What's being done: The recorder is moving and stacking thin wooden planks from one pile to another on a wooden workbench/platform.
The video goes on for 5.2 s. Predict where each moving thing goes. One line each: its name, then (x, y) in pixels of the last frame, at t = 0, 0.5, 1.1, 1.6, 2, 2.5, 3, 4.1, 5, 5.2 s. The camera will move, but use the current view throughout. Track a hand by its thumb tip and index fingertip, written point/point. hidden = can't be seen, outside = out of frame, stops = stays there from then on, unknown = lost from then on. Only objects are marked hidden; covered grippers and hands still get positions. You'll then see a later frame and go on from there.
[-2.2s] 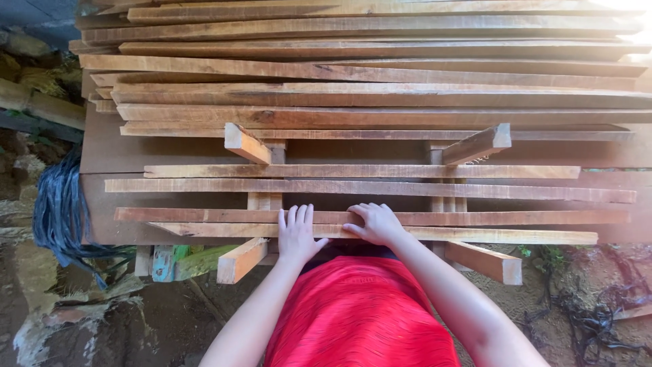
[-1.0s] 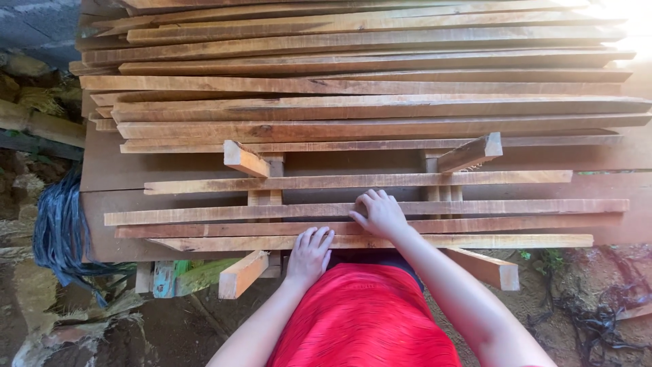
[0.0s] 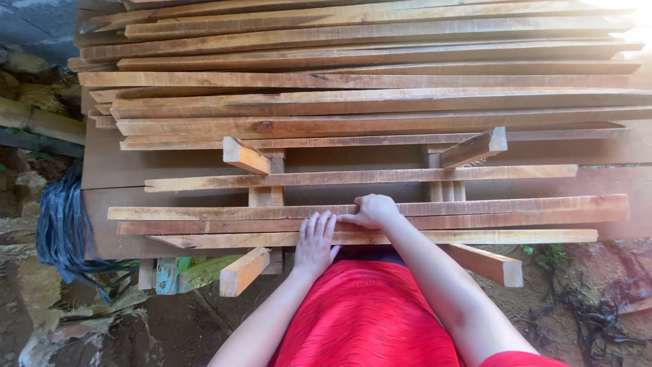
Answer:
pale plank with a slanted tip: (373, 238) (373, 238) (373, 238) (373, 238) (373, 238) (374, 239) (368, 230) (369, 215) (380, 231) (377, 220)
reddish-brown plank: (372, 224) (372, 224) (372, 224) (372, 224) (372, 224) (372, 224) (369, 217) (367, 203) (376, 204) (376, 204)
long plank with a pale end: (369, 211) (368, 210) (368, 210) (368, 210) (368, 210) (368, 210) (365, 203) (362, 190) (372, 191) (372, 191)
shorter saw-marked plank: (361, 176) (361, 176) (360, 194) (361, 189) (363, 197) (362, 200) (357, 192) (357, 177) (366, 178) (366, 178)
left hand: (340, 248)/(331, 216) (341, 256)/(333, 215) (340, 256)/(335, 217) (341, 256)/(336, 217) (341, 256)/(336, 218) (313, 241)/(313, 243) (294, 227)/(294, 234) (298, 217)/(302, 219) (308, 238)/(306, 222) (316, 235)/(312, 218)
right hand: (338, 219)/(362, 211) (345, 188)/(358, 169) (350, 203)/(361, 185) (348, 200)/(357, 186) (343, 221)/(356, 189) (390, 236)/(388, 238) (411, 221)/(402, 224) (404, 211)/(397, 216) (394, 237)/(394, 223) (391, 227)/(390, 215)

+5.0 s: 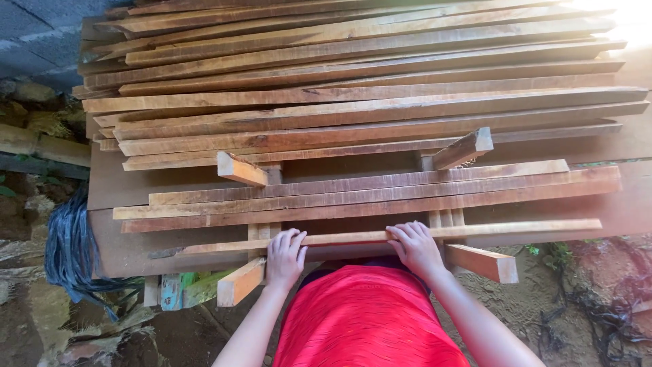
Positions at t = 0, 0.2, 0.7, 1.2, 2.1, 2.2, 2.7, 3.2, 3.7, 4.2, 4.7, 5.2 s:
pale plank with a slanted tip: (375, 236) (372, 226) (371, 223) (373, 223) (373, 243) (371, 243) (369, 243) (370, 243) (369, 241) (381, 241) hidden hidden
reddish-brown plank: (371, 209) (371, 209) (371, 209) (369, 213) (368, 234) (367, 234) (364, 235) (365, 235) (363, 232) (374, 245) stops
long plank with a pale end: (367, 197) (367, 197) (367, 197) (364, 200) (363, 220) (362, 221) (359, 220) (359, 220) (359, 219) (370, 230) stops
shorter saw-marked plank: (360, 183) (360, 183) (360, 183) (360, 183) (356, 206) (355, 207) (354, 208) (353, 208) (352, 206) (357, 217) stops
left hand: (305, 248)/(303, 233) (313, 245)/(308, 228) (308, 240)/(304, 220) (332, 241)/(315, 183) (335, 242)/(314, 199) (336, 240)/(315, 200) (337, 240)/(315, 199) (337, 240)/(314, 198) (337, 238)/(313, 197) (332, 197)/(325, 199) (317, 45)/(308, 38) (287, 19)/outside
right hand: (390, 242)/(389, 228) (386, 232)/(384, 221) (382, 232)/(392, 207) (358, 217)/(376, 175) (356, 228)/(373, 197) (355, 227)/(373, 196) (356, 228)/(372, 197) (357, 227)/(371, 196) (357, 222)/(371, 193) (363, 185)/(368, 180) (356, 17)/outside (368, 4)/outside

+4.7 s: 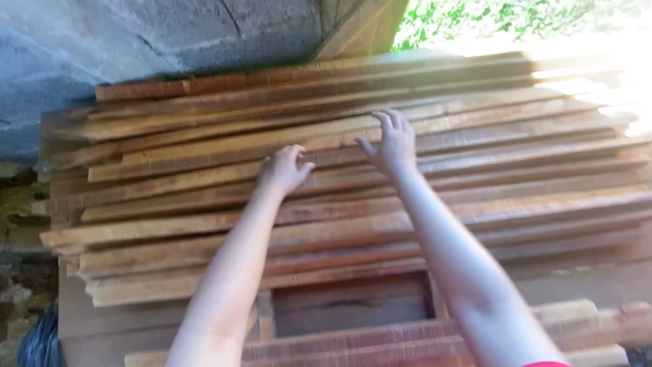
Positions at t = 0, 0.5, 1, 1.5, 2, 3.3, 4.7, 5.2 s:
plank with a dark knot: (341, 208) (341, 208) (341, 208) (341, 208) (341, 208) (341, 208) (359, 209) (352, 269)
golden plank with a pointed end: (341, 101) (341, 101) (332, 120) (335, 189) stops
square-ended brown plank: (311, 72) (306, 83) (310, 90) (310, 90) (312, 76) (322, 77) stops
left hand: (313, 165)/(302, 153) (278, 125)/(262, 78) (277, 146)/(273, 122) (295, 185)/(284, 162) (276, 107)/(265, 71) (309, 195)/(275, 175) (287, 245)/(276, 221) (284, 323)/(261, 297)
right hand: (358, 139)/(376, 112) (371, 111)/(377, 63) (390, 122)/(387, 103) (399, 173)/(399, 138) (376, 91)/(379, 50) (381, 184)/(410, 162) (397, 231)/(394, 200) (420, 293)/(427, 277)

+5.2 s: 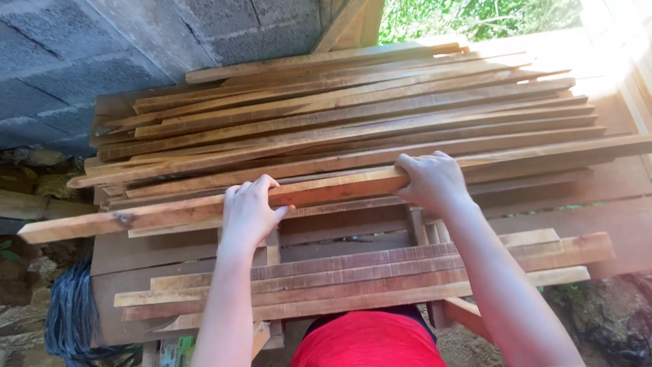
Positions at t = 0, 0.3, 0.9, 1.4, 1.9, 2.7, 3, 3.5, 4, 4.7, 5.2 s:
plank with a dark knot: (346, 187) (356, 241) (365, 264) (363, 276) (370, 297) (373, 288) (373, 294) stops
left hand: (291, 206)/(274, 186) (318, 262)/(299, 236) (323, 282)/(314, 263) (320, 291)/(315, 275) (322, 311)/(316, 295) (321, 309)/(317, 290) (321, 310)/(318, 291) (323, 312)/(317, 292) (321, 312)/(317, 295) (332, 314)/(317, 285) (352, 310)/(347, 292)
right hand: (399, 187)/(404, 172) (399, 253)/(415, 231) (380, 277)/(385, 258) (380, 288)/(382, 272) (382, 308)/(384, 291) (381, 301)/(384, 279) (383, 306)/(385, 285) (371, 309)/(377, 292) (377, 310)/(375, 286) (364, 290)/(376, 256) (353, 264)/(368, 248)

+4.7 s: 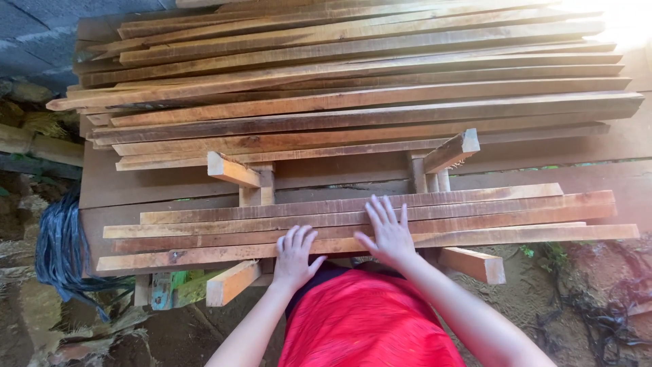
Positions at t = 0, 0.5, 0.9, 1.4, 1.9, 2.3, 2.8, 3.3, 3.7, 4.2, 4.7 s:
plank with a dark knot: (365, 245) (368, 245) (362, 244) (360, 244) (358, 246) (361, 244) (358, 185) (352, 188) stops
long orange plank: (365, 100) (365, 100) (365, 100) (365, 100) (365, 100) (365, 100) (365, 100) (365, 100) (365, 100) (358, 94) (351, 98)
left hand: (324, 257)/(310, 229) (345, 255)/(340, 237) (345, 256)/(341, 237) (350, 254)/(338, 230) (336, 257)/(337, 239) (337, 256)/(337, 237) (333, 192)/(332, 177) (328, 139)/(312, 108) (318, 136)/(305, 108) (315, 101)/(308, 87) (314, 108)/(305, 99)
right hand: (357, 236)/(370, 202) (347, 211)/(363, 197) (352, 224)/(364, 205) (353, 256)/(364, 239) (361, 259)/(363, 239) (359, 256)/(364, 237) (353, 193)/(356, 175) (360, 131)/(382, 100) (364, 130)/(381, 101) (369, 104)/(383, 82) (379, 106)/(390, 92)

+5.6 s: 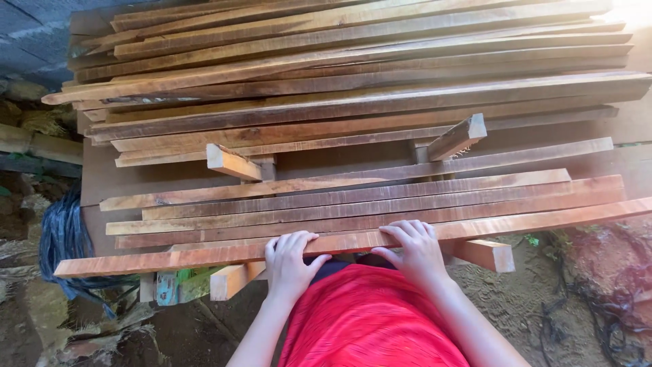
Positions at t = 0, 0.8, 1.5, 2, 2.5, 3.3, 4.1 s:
long orange plank: (357, 241) (370, 236) (373, 234) (369, 235) (370, 235) (365, 234) (364, 235)
left hand: (329, 257)/(314, 239) (321, 251)/(316, 233) (324, 249)/(315, 231) (318, 250)/(313, 234) (317, 250)/(313, 233) (344, 244)/(342, 228) (323, 189)/(315, 178)
right hand: (375, 251)/(385, 230) (379, 245)/(384, 227) (365, 245)/(371, 227) (366, 245)/(368, 226) (365, 246)/(367, 227) (358, 209)/(371, 182) (361, 185)/(372, 172)

